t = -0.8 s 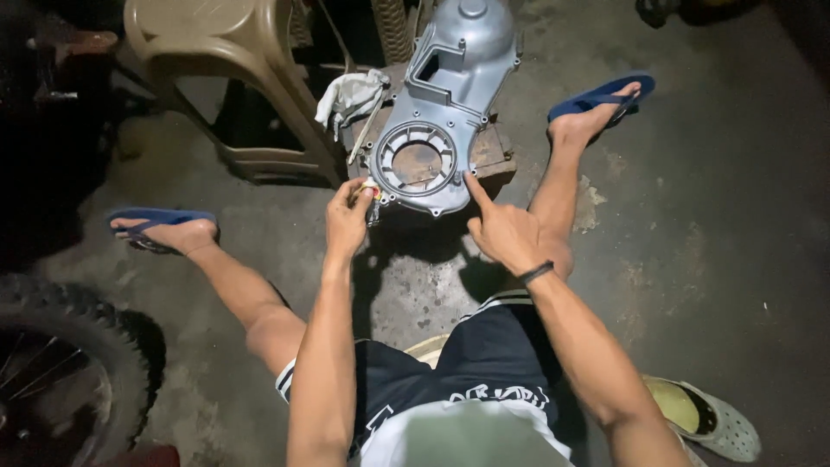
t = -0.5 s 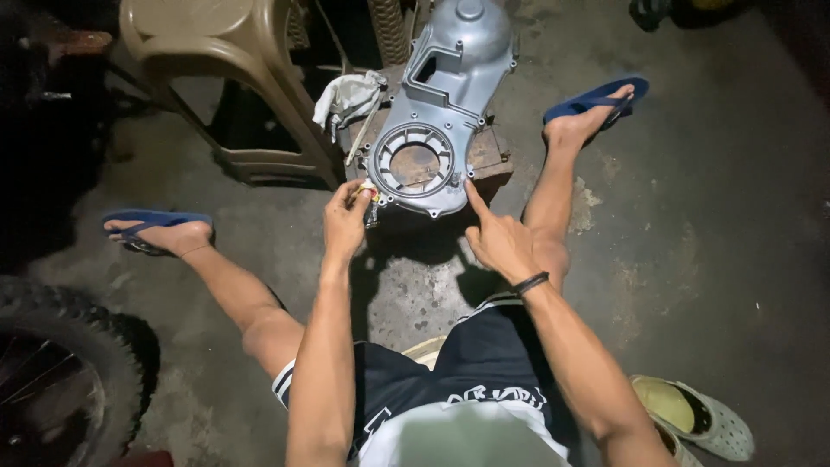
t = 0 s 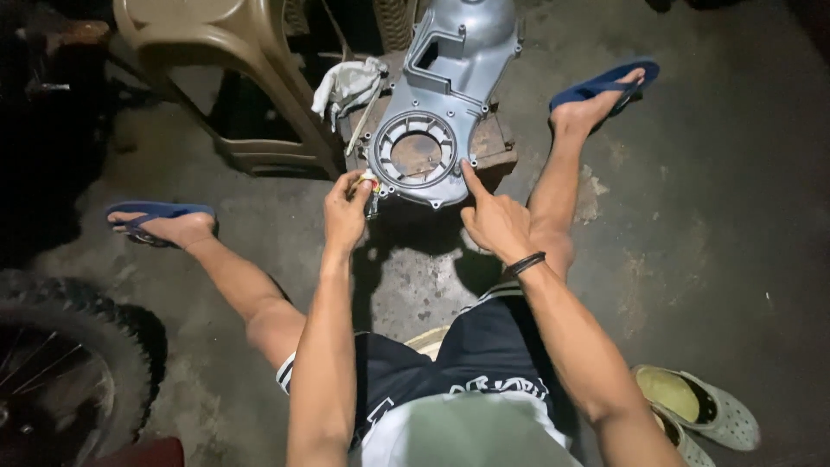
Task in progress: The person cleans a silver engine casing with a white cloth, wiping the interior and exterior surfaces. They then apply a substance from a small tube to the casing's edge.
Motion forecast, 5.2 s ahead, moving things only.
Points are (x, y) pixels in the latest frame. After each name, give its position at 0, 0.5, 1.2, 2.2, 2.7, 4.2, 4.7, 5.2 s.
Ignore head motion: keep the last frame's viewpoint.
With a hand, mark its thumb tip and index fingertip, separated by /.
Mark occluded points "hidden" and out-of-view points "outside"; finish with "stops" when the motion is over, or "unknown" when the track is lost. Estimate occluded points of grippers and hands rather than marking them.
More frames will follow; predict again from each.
right hand: (474, 210)/(467, 165) (469, 230)/(459, 188) (466, 230)/(453, 191) (457, 223)/(442, 185) (458, 219)/(431, 187) (467, 208)/(432, 184) (483, 211)/(451, 181) (466, 221)/(434, 193)

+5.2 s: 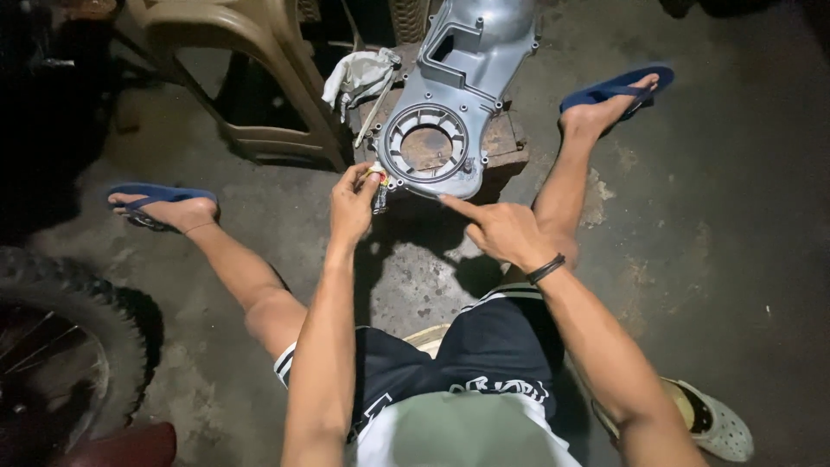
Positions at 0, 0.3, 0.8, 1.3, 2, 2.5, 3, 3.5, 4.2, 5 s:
right hand: (476, 224)/(445, 194) (476, 217)/(443, 194) (476, 202)/(433, 191) (479, 186)/(434, 184) (449, 174)/(414, 178) (473, 184)/(429, 189) (492, 186)/(460, 188) (500, 191)/(460, 174) (484, 201)/(448, 180) (467, 206)/(429, 187)

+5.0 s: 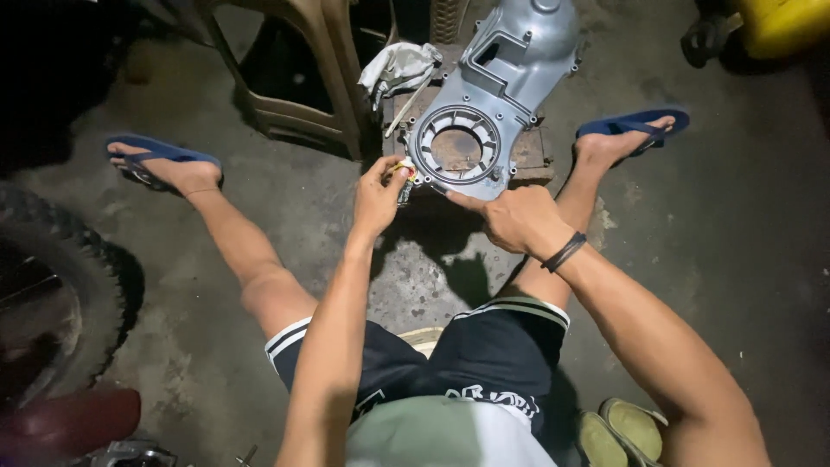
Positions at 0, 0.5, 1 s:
right hand: (493, 218)/(456, 194) (477, 212)/(444, 184) (490, 221)/(461, 190)

